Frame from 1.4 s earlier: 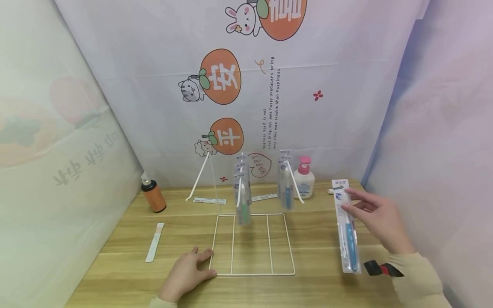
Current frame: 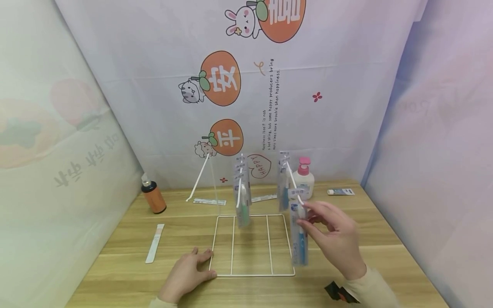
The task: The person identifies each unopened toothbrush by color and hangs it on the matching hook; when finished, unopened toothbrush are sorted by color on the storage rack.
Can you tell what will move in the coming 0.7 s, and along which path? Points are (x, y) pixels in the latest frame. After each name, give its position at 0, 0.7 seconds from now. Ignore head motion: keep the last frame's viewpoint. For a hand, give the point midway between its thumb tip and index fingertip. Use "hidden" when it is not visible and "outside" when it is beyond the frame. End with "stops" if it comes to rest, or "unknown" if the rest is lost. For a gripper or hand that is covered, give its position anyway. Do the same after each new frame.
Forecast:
packaged blue toothbrush: (298, 228) (287, 200)
right hand: (306, 215) (296, 189)

